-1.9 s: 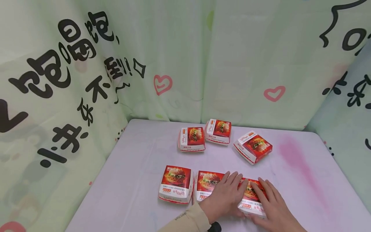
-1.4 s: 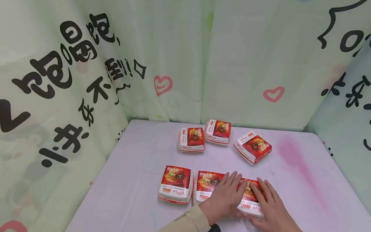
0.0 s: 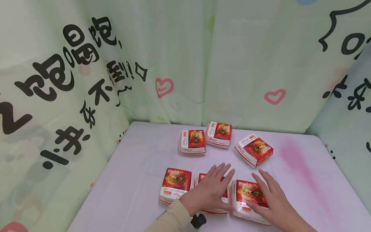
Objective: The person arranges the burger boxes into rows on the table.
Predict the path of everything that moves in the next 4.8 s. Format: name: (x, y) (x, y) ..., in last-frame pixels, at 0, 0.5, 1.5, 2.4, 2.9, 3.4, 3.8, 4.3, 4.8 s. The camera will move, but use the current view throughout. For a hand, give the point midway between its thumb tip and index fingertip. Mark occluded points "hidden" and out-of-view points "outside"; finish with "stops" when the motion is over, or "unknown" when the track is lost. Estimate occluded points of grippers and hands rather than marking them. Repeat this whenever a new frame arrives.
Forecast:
left hand: (239, 187) (221, 163) (197, 146) (194, 140) (196, 140) (196, 145) (197, 147) (195, 145) (193, 145)
right hand: (252, 186) (243, 172) (221, 154) (205, 144) (203, 145) (201, 147) (203, 147) (201, 146) (205, 146)

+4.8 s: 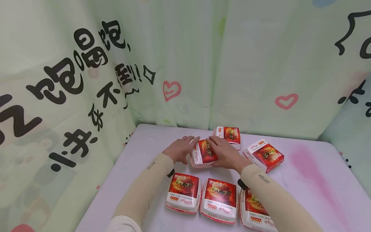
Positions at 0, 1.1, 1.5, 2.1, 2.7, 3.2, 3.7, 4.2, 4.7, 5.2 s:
red and white burger box: (203, 153) (202, 154) (202, 156) (202, 154) (202, 154) (201, 157) (197, 158) (195, 160) stops
left hand: (199, 150) (203, 152) (205, 153) (204, 152) (204, 152) (204, 156) (200, 157) (198, 160) stops
right hand: (212, 152) (214, 150) (214, 151) (211, 155) (207, 154) (206, 157) (202, 157) (201, 159) (201, 160) (201, 162)

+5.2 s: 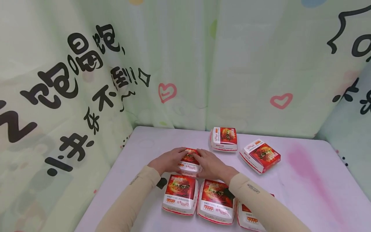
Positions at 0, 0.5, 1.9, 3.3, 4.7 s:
red and white burger box: (224, 139) (224, 139) (224, 139) (224, 138) (227, 146)
left hand: (192, 162) (193, 161) (214, 152) (224, 140) (224, 151)
right hand: (198, 163) (200, 164) (225, 156) (230, 147) (234, 149)

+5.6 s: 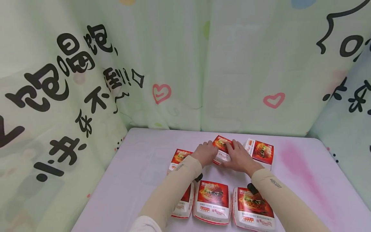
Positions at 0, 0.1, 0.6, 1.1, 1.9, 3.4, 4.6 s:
red and white burger box: (223, 150) (222, 151) (221, 156) (223, 159) (219, 163) (215, 166) (215, 166)
left hand: (218, 154) (218, 154) (220, 153) (221, 157) (219, 161) (214, 164) (216, 164)
right hand: (228, 152) (228, 153) (226, 155) (228, 159) (224, 162) (222, 165) (221, 166)

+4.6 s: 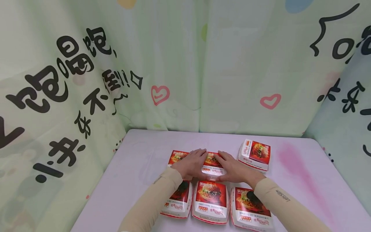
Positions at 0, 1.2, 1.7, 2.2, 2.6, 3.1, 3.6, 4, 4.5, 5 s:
left hand: (214, 164) (215, 162) (225, 156) (235, 151) (243, 149) (250, 151) (250, 157) stops
right hand: (219, 166) (225, 162) (236, 158) (248, 153) (254, 154) (256, 154) (258, 156) stops

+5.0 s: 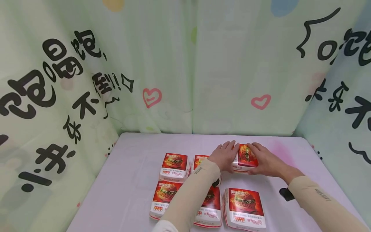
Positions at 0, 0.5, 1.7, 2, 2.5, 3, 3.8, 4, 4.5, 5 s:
red and white burger box: (244, 158) (246, 159) (243, 158) (244, 157) (244, 158) (243, 161) (243, 163) (242, 165) (242, 167) (241, 169)
left hand: (241, 157) (244, 158) (241, 156) (243, 157) (242, 158) (239, 158) (241, 162) (240, 163) (240, 166) (240, 169)
right hand: (250, 157) (251, 159) (254, 157) (251, 157) (248, 158) (247, 160) (247, 164) (246, 165) (245, 166) (244, 169)

